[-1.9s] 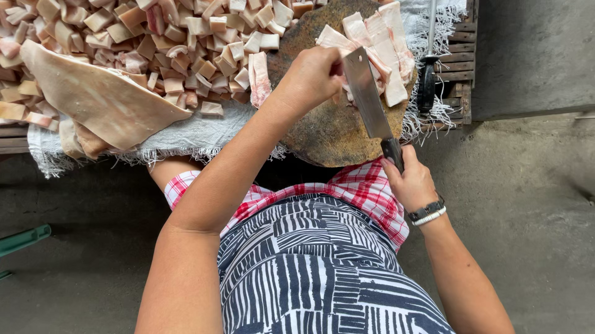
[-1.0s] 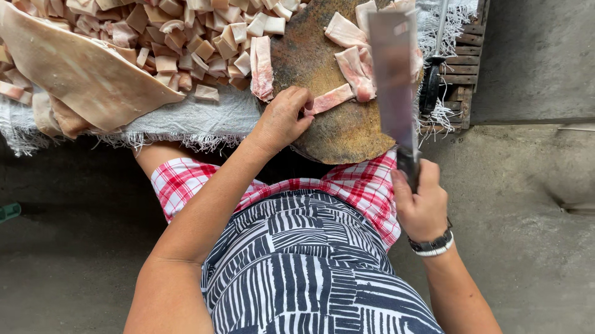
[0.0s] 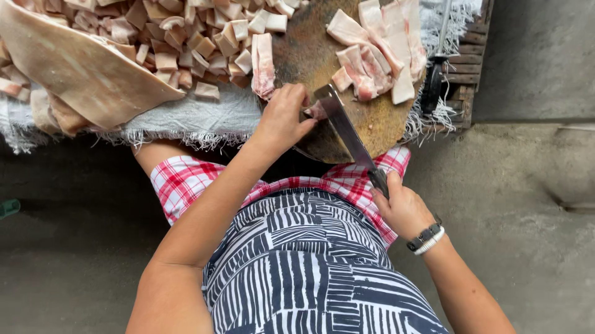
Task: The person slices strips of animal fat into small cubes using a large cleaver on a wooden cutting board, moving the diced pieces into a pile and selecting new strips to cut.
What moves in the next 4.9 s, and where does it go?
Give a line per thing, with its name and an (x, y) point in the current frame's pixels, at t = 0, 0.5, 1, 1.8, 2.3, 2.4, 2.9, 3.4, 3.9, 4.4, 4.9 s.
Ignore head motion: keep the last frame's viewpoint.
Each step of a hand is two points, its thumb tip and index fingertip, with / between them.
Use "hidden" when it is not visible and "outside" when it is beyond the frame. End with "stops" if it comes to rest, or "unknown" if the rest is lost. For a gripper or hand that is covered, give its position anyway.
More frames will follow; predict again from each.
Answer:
steel cleaver with black handle: (350, 135) (354, 140) (337, 115) (347, 116) (337, 133) (336, 135) (317, 103) (309, 89) (337, 143) (336, 106) (83, 99)
thin pink fat strip: (317, 110) (319, 109) (302, 110) (312, 100) (304, 104) (305, 105) hidden hidden hidden hidden hidden
small pink meat scrap: hidden hidden hidden hidden hidden hidden hidden hidden hidden (250, 126) (92, 141)
left hand: (312, 124)/(304, 104) (316, 121)/(318, 102) (307, 110)/(302, 110) (308, 102)/(306, 97) (304, 109)/(298, 104) (306, 111)/(299, 104) (306, 110)/(299, 102) (307, 111)/(301, 103) (300, 99)/(293, 97) (256, 122)/(248, 116) (84, 123)/(81, 120)
right hand: (372, 194)/(387, 187) (374, 201)/(389, 197) (360, 174)/(376, 169) (366, 182)/(377, 179) (360, 193)/(374, 188) (362, 194)/(377, 190) (342, 166)/(357, 159) (334, 154)/(349, 144) (359, 201)/(375, 191) (353, 180)/(363, 173) (165, 148)/(173, 129)

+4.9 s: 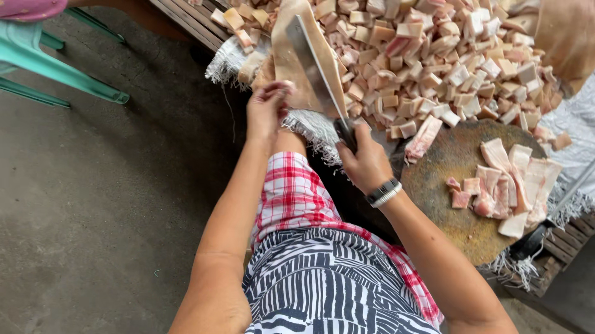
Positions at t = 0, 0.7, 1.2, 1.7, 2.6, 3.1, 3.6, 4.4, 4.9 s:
steel cleaver with black handle: (321, 79) (257, 43) outside outside (481, 231) (503, 229) (475, 238) (485, 229) (487, 189)
small pink meat scrap: (283, 104) (292, 80) (301, 58) stops
meaty pink fat strip: (486, 190) (486, 190) (504, 197) (523, 204) (500, 155) (456, 194) (457, 195) (462, 190) (458, 201)
left hand: (283, 89)/(283, 85) (223, 60)/(221, 56) (426, 159)/(443, 141) (514, 223)/(565, 195) (535, 163)/(536, 146) (456, 192)/(455, 183) (455, 191)/(453, 184) (477, 201)/(459, 181) (448, 207)/(451, 202)
right hand: (339, 144)/(353, 135) (285, 103)/(298, 94) (534, 259)/(549, 243) outside (466, 286)/(465, 284) (481, 281)/(482, 280) (467, 294)/(483, 296) (476, 283)/(486, 283) (469, 245)/(481, 250)

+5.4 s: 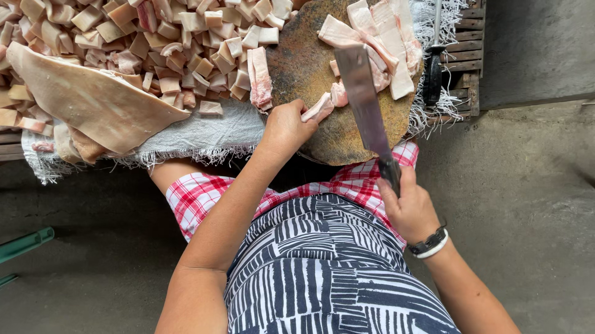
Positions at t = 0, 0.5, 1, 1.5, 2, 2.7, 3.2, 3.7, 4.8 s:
steel cleaver with black handle: (367, 109) (388, 120) (454, 80) (361, 135) (357, 135) (402, 78) (357, 126) (326, 79) (334, 86)
meaty pink fat strip: (318, 109) (311, 114) (328, 105) (333, 113) (325, 108) (330, 107) (326, 110) (331, 115) hidden
left hand: (325, 115)/(303, 118) (326, 119)/(303, 121) (325, 116)/(308, 94) (330, 126)/(321, 106) (325, 115)/(316, 112) (319, 92)/(312, 81) (324, 114)/(313, 100) (332, 124)/(326, 111) (336, 124)/(333, 116)
right hand: (380, 181)/(393, 175) (399, 182)/(411, 182) (417, 178)/(434, 169) (387, 194)/(401, 187) (382, 191)/(391, 182) (400, 171)/(413, 163) (390, 187)/(406, 177) (348, 138)/(365, 130) (357, 149)/(372, 144)

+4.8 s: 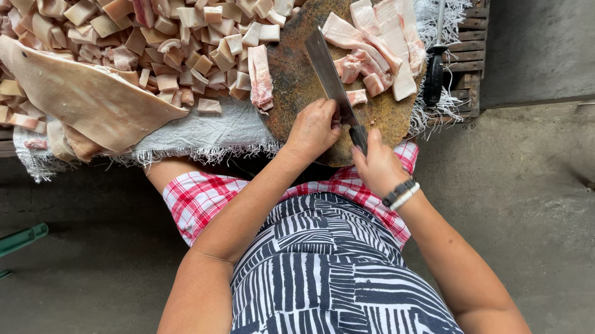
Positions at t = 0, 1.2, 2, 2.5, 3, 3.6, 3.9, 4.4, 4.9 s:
steel cleaver with black handle: (333, 85) (366, 127) (390, 83) (351, 102) (377, 85) (358, 115) (362, 95) (356, 103) (361, 116)
meaty pink fat strip: hidden (336, 114) (358, 103) hidden hidden hidden hidden hidden hidden
thick red-streaked fat strip: (260, 78) (260, 78) (260, 78) (258, 71) (342, 102) (333, 106) stops
left hand: (335, 124)/(332, 115) (325, 122)/(318, 116) (348, 110)/(353, 93) (262, 89)/(248, 68) (322, 119)/(322, 101) (314, 119)/(316, 108) stops
right hand: (355, 148)/(370, 144) (390, 195)/(399, 192) (398, 156)/(408, 156) (372, 163)/(381, 162) (387, 154)/(396, 156) (385, 172)/(397, 166) (380, 160)/(387, 158) (377, 162)/(392, 158) (387, 174)/(403, 166)

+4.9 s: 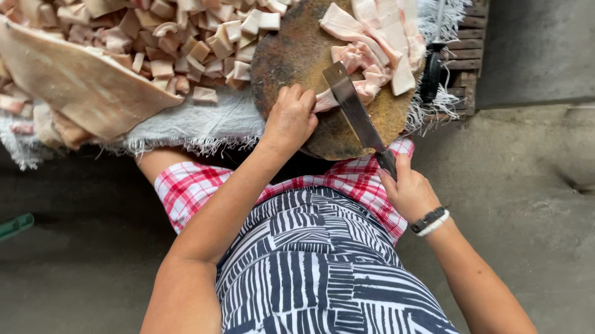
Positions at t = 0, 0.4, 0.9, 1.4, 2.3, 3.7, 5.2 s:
steel cleaver with black handle: (357, 115) (383, 98) (394, 86) (357, 122) (368, 138) (470, 85) (337, 132)
thick red-streaked fat strip: (328, 99) (322, 102) (339, 98) (335, 112) (331, 113) (325, 105) (310, 119)
left hand: (310, 119)/(310, 108) (309, 120)/(309, 109) (332, 117)/(329, 97) (330, 121)/(326, 101) (323, 124)/(321, 118) (291, 95)/(286, 79) (308, 129)/(305, 120)
right hand: (381, 173)/(396, 166) (391, 175)/(406, 172) (400, 172)/(413, 169) (381, 178)/(395, 169) (388, 201)/(402, 199) (409, 180)/(423, 173) (363, 189)/(376, 182)

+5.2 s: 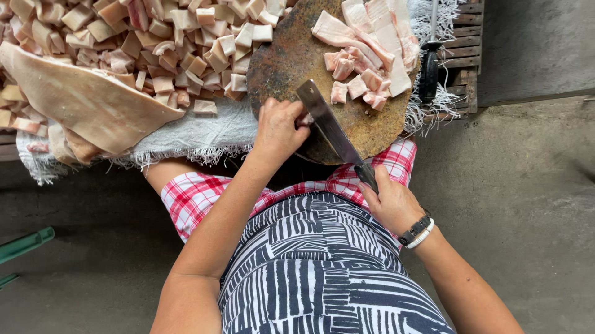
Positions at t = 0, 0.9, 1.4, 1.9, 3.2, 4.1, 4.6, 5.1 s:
steel cleaver with black handle: (333, 130) (446, 43) (409, 78) (414, 84) (406, 65) (369, 123) (378, 87) (431, 67)
handful of diced fat cubes: (358, 80) (373, 70) hidden hidden hidden hidden hidden hidden
long pale fat strip: (337, 33) (337, 33) (337, 33) (351, 34) (328, 102) (315, 111) (327, 99) (322, 102)
left hand: (305, 129)/(301, 120) (377, 89)/(376, 72) outside (351, 50)/outside (308, 116)/(300, 108) (299, 122)/(293, 117) (312, 110)/(305, 105) (313, 109)/(305, 102)
right hand: (362, 186)/(375, 178) (429, 144)/(439, 142) (407, 155)/(415, 153) (407, 157)/(415, 153) (406, 156)/(417, 153) (387, 178)/(403, 170) (385, 156)/(406, 147) (395, 160)/(414, 156)

